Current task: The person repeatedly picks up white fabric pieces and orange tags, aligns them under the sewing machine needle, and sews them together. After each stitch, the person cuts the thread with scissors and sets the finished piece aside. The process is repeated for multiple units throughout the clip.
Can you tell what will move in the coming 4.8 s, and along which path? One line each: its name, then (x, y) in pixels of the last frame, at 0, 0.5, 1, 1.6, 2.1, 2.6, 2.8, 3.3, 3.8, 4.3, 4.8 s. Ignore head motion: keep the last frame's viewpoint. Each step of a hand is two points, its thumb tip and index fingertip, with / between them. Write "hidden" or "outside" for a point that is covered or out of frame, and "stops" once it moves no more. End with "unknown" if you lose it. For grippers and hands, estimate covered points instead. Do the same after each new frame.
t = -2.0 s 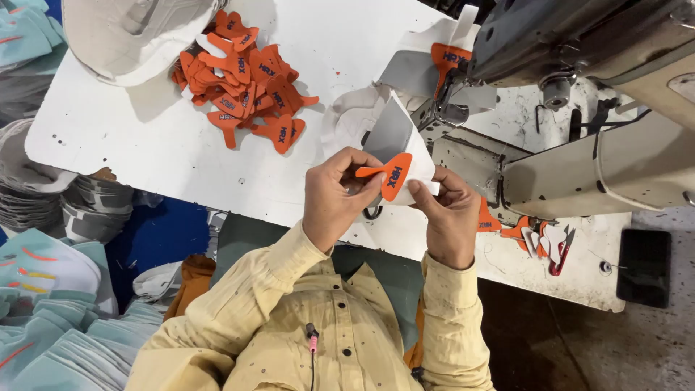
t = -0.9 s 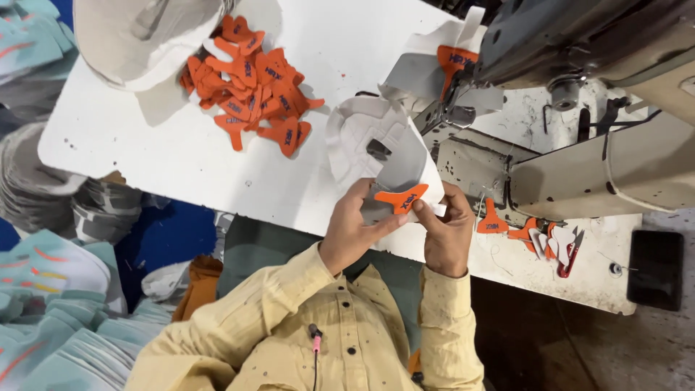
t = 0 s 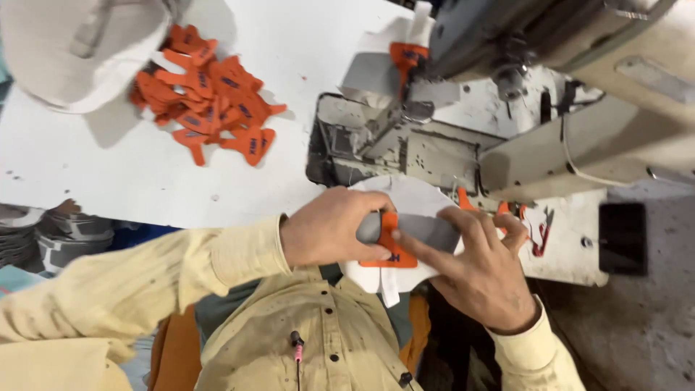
white and grey fabric piece: (404, 228) (411, 140) (413, 123) (417, 121) (414, 108) (416, 104) (413, 109) (392, 110) (388, 110) (400, 128) (395, 125)
orange HRX tag: (389, 248) (401, 138) (404, 124) (408, 120) (400, 100) (396, 92) (394, 90) (391, 88) (387, 85) (390, 123) (389, 112)
left hand: (386, 256)/(387, 222) (390, 161)/(384, 112) (392, 142)/(383, 101) (392, 134)/(386, 95) (385, 109)/(401, 69) (392, 95)/(445, 67) (393, 93)/(437, 70) (378, 101)/(381, 66) (378, 100)/(377, 62) (391, 138)/(373, 117) (390, 125)/(366, 120)
right hand: (440, 272)/(399, 237) (431, 184)/(406, 135) (440, 163)/(410, 123) (446, 165)/(425, 135) (424, 160)/(414, 121) (400, 157)/(404, 122) (401, 153)/(404, 119) (438, 139)/(421, 114) (438, 137)/(422, 113) (427, 106)/(420, 94) (428, 92)/(427, 76)

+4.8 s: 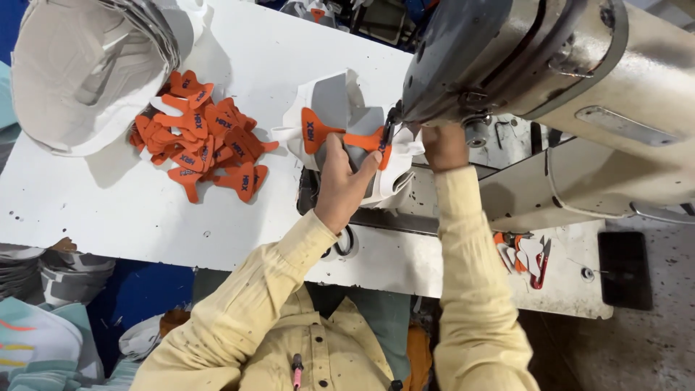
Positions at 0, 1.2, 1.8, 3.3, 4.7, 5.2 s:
white and grey fabric piece with sewn orange tag: (323, 117) (320, 127) (297, 6) hidden hidden hidden
white and grey fabric piece: (380, 157) (375, 173) (375, 173) (389, 151) (392, 152) (389, 147)
orange HRX tag: (375, 144) (366, 157) (366, 157) (376, 112) (380, 153) (392, 150)
black scissors: (341, 241) (331, 245) (320, 217) (323, 228) stops
left hand: (379, 155)/(356, 150) (307, 138)/(292, 131) (302, 125)/(273, 83) (382, 126)/(372, 124) (361, 189)/(369, 165) (388, 192)/(390, 165)
right hand: (419, 120)/(418, 105) (327, 262)/(326, 261) (318, 235)/(327, 221) (420, 181)/(407, 146) (427, 162)/(412, 152) (436, 142)/(418, 128)

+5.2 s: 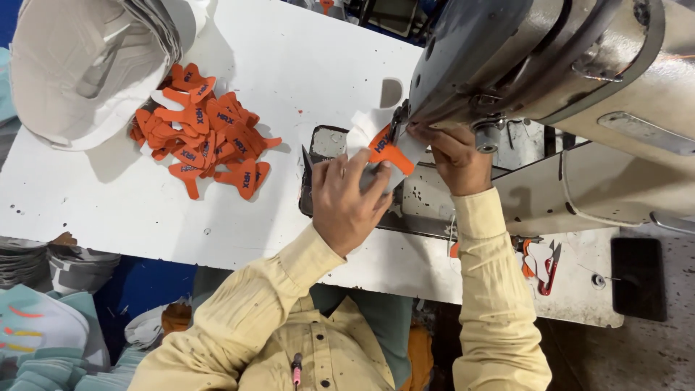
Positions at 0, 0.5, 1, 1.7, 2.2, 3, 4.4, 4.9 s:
white and grey fabric piece: (386, 147) (397, 137) (404, 127) (386, 125) stops
orange HRX tag: (388, 150) (386, 128) (392, 117) (389, 111) stops
white and grey fabric piece: hidden hidden hidden (63, 131) (351, 204) (355, 192) (344, 194) (347, 202)
left hand: (384, 193)/(386, 165) (360, 155)/(367, 141) (369, 142)/(372, 131) (12, 198)/outside (319, 204)/(309, 185) (374, 247)/(362, 215) (360, 230)/(341, 232) (286, 197)/(281, 190)
right hand: (435, 142)/(416, 127) (438, 163)/(422, 153) (574, 222)/(640, 227) (423, 250)/(417, 240) (400, 236)/(410, 217) (397, 231)/(393, 217) (398, 233)/(387, 240) (387, 233)/(390, 223)

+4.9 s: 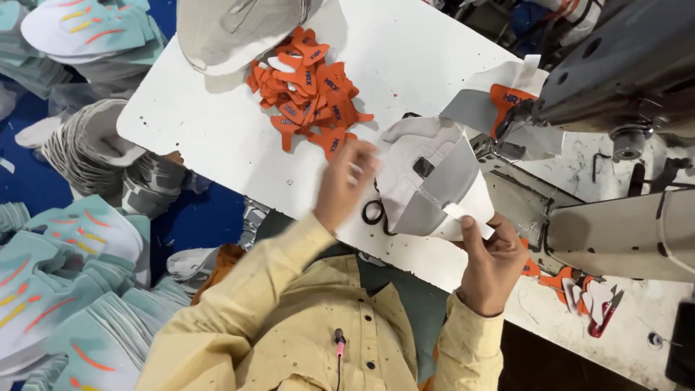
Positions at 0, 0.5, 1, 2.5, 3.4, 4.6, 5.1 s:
white and grey fabric piece: (434, 179) (433, 178) (443, 175) (438, 169) (455, 251) (492, 164) (495, 158)
orange HRX tag: (332, 142) (326, 144) (386, 175) (445, 205) (443, 268) (482, 162) (482, 149)
left hand: (378, 161)/(373, 154) (308, 154)/(302, 148) (365, 177)/(368, 161) (434, 207)/(427, 170) (441, 281)/(449, 243) (475, 167)/(483, 123) (477, 145)/(494, 105)
right hand: (469, 217)/(471, 209) (471, 213)/(470, 209) (470, 211)/(471, 205) (460, 213)/(468, 207) (487, 290)/(461, 255) (526, 199)/(504, 149) (517, 196)/(515, 155)

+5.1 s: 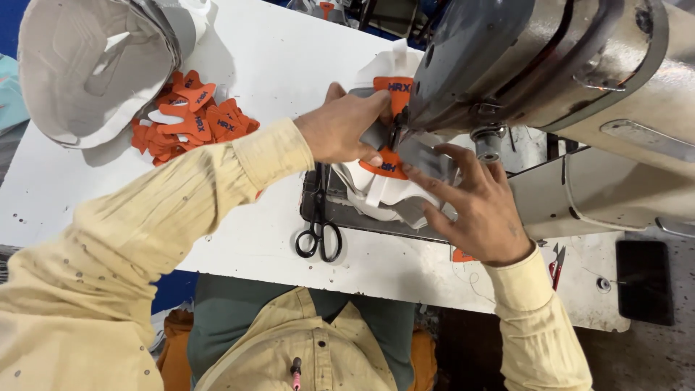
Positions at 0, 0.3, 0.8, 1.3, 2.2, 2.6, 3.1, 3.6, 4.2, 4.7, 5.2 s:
white and grey fabric piece: (386, 89) (386, 89) (386, 89) (386, 89) (386, 89) (386, 89) (386, 89) (386, 89) (386, 89) (315, 129) outside
orange HRX tag: (396, 91) (396, 91) (396, 91) (396, 91) (396, 91) (396, 91) (396, 91) (396, 91) (396, 91) (315, 157) (288, 23)
white and grey fabric piece: (396, 174) (399, 164) (398, 155) (389, 143) (373, 161) (371, 158) (389, 178) (384, 169) (376, 185) stops
orange HRX tag: (384, 164) (384, 154) (383, 141) (378, 131) (369, 139) (371, 135) (380, 165) (374, 152) (371, 168) stops
black scissors: (319, 223) (319, 223) (319, 223) (319, 223) (319, 223) (319, 223) hidden hidden (305, 229) (335, 265) (323, 247)
left hand: (377, 162)/(382, 117) (376, 149)/(399, 104) (383, 137)/(429, 110) (373, 130)/(400, 99) (366, 147)/(365, 103) (368, 144)/(367, 101) (383, 181)/(355, 158) (375, 165)/(354, 151) (293, 194)/(255, 175) (294, 163)/(280, 151) (316, 153)/(309, 128)
right hand: (426, 208)/(410, 170) (415, 206)/(404, 164) (394, 201)/(400, 164) (404, 187)/(399, 156) (430, 179)/(409, 156) (430, 180)/(410, 153) (428, 134)/(433, 128) (433, 130)/(433, 122) (304, 249)/(315, 220) (332, 281)/(339, 268) (335, 257)/(344, 237)

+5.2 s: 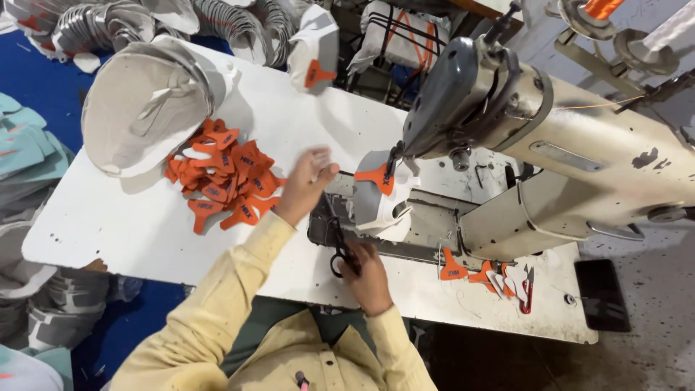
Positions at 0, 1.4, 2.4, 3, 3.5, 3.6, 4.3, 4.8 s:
white and grey fabric piece: (382, 193) (380, 177) (381, 181) (388, 181) (386, 179) (386, 180) (393, 162) (396, 147)
orange HRX tag: (379, 177) (377, 149) (375, 155) (379, 177) (388, 177) (389, 176) (390, 158) (389, 140)
black scissors: (340, 241) (375, 214) stops
left hand: (335, 167)/(328, 150) (381, 154)/(380, 146) (355, 176)/(350, 148) (361, 201)/(377, 176) (383, 213)/(384, 182) (386, 209)/(388, 180) (370, 177)/(382, 162) (376, 162)/(382, 155)
right hand: (344, 259)/(352, 241) (400, 204)/(397, 181) (414, 199)/(408, 174) (408, 197)/(403, 178) (422, 176)/(411, 169) (423, 173)/(410, 165) (419, 176)/(417, 172) (541, 235)/(576, 224)

